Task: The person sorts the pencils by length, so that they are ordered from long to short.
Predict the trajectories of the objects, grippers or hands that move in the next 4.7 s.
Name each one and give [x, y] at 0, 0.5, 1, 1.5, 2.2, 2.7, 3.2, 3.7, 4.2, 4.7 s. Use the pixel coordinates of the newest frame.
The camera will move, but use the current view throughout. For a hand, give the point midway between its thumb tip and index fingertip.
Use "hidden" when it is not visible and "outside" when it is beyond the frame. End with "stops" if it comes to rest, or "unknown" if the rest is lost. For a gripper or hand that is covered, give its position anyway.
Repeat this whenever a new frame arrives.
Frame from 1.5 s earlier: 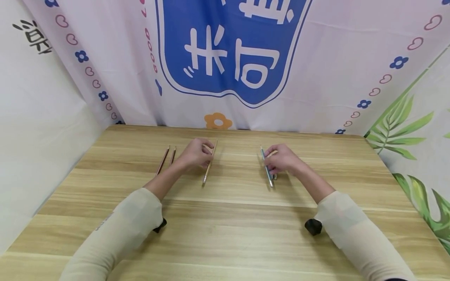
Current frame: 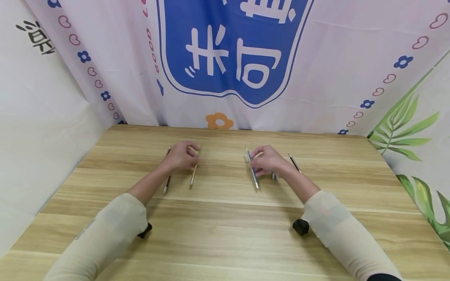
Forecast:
yellow pencil: [195, 167] [187, 168] [182, 168] stops
longer blue pencil: [252, 169] [249, 170] [244, 170] [240, 171] [234, 172] [226, 171] [222, 171] [219, 171] [209, 170] [203, 170]
left hand: [194, 156] [185, 158] [178, 160] stops
right hand: [244, 162] [241, 163] [236, 164] [232, 164] [225, 165] [218, 165] [215, 165] [210, 164] [201, 164] [196, 164]

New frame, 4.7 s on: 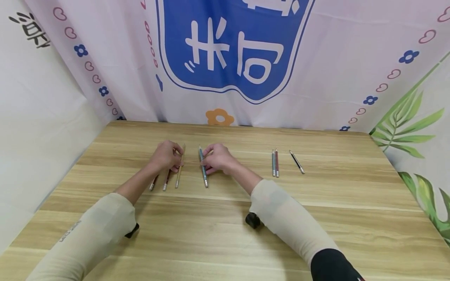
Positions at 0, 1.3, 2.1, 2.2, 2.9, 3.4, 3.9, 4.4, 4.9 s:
longer blue pencil: [203, 167] [196, 164] stops
right hand: [196, 161] [189, 158] [186, 160] [185, 160] [185, 159] [185, 159] [186, 159] [192, 157] [203, 159]

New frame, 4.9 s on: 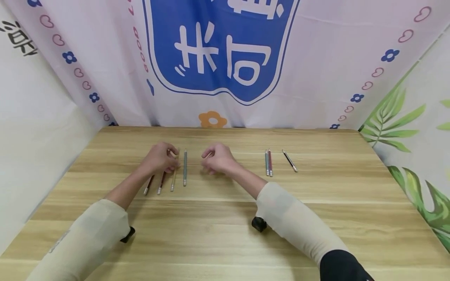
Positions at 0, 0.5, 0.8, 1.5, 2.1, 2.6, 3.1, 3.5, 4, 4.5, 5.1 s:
left hand: [173, 160] [179, 157] [191, 155] [214, 154] [229, 156] [244, 158] [258, 158] [265, 154] [269, 152] [269, 154] [271, 156]
right hand: [197, 162] [206, 160] [218, 157] [239, 155] [253, 154] [264, 153] [271, 153] [275, 151] [276, 151] stops

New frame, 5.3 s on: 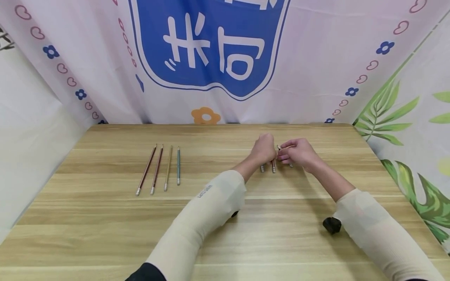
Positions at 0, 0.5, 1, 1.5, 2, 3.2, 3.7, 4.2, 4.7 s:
short red pencil: [273, 162] [272, 161] [272, 159] [268, 152] [257, 150] [227, 151] [217, 153] [210, 153] [203, 155]
short blue pencil: [262, 168] [262, 168] [262, 168] [262, 168] [262, 168] [258, 160] [260, 161] [260, 160] [256, 161]
left hand: [266, 153] [269, 152] [269, 151] [261, 149] [253, 147] [224, 147] [215, 147] [207, 148] [199, 149]
right hand: [274, 150] [275, 149] [278, 149] [271, 149] [264, 148] [253, 153] [253, 154] [254, 153] [250, 153]

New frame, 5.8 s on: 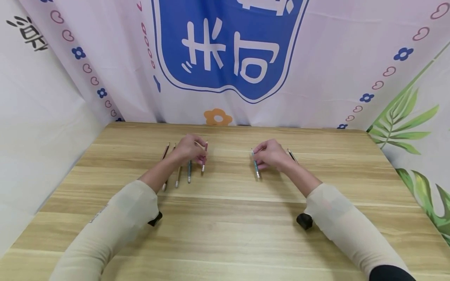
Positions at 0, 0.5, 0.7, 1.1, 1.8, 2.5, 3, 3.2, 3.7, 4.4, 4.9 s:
short red pencil: [205, 157] [202, 160] [201, 160] [198, 162] [198, 163] stops
short blue pencil: [255, 163] [247, 163] [243, 164] [238, 163] [236, 163] [231, 163] [226, 164] [224, 163] [220, 163] [212, 162] [209, 162]
left hand: [201, 151] [198, 153] [197, 154] [196, 155] [195, 157] stops
right hand: [247, 157] [239, 157] [235, 157] [230, 157] [228, 157] [223, 156] [218, 156] [216, 157] [212, 156] [205, 155] [201, 156]

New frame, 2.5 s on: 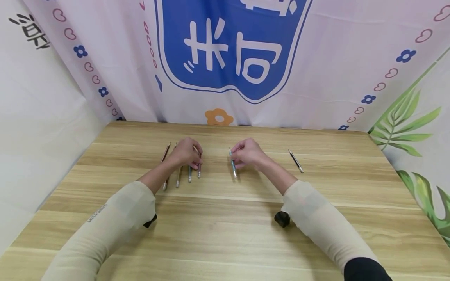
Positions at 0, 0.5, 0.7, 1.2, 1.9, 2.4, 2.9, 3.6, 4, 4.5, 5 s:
short blue pencil: [233, 163] [227, 164] [225, 163] [221, 163] [213, 162] [210, 162] [208, 162] [207, 163] [208, 163] [209, 167] [209, 167]
right hand: [224, 156] [220, 156] [218, 157] [214, 156] [207, 155] [203, 156] [201, 156] [201, 156] [202, 156] [204, 156] [209, 156]

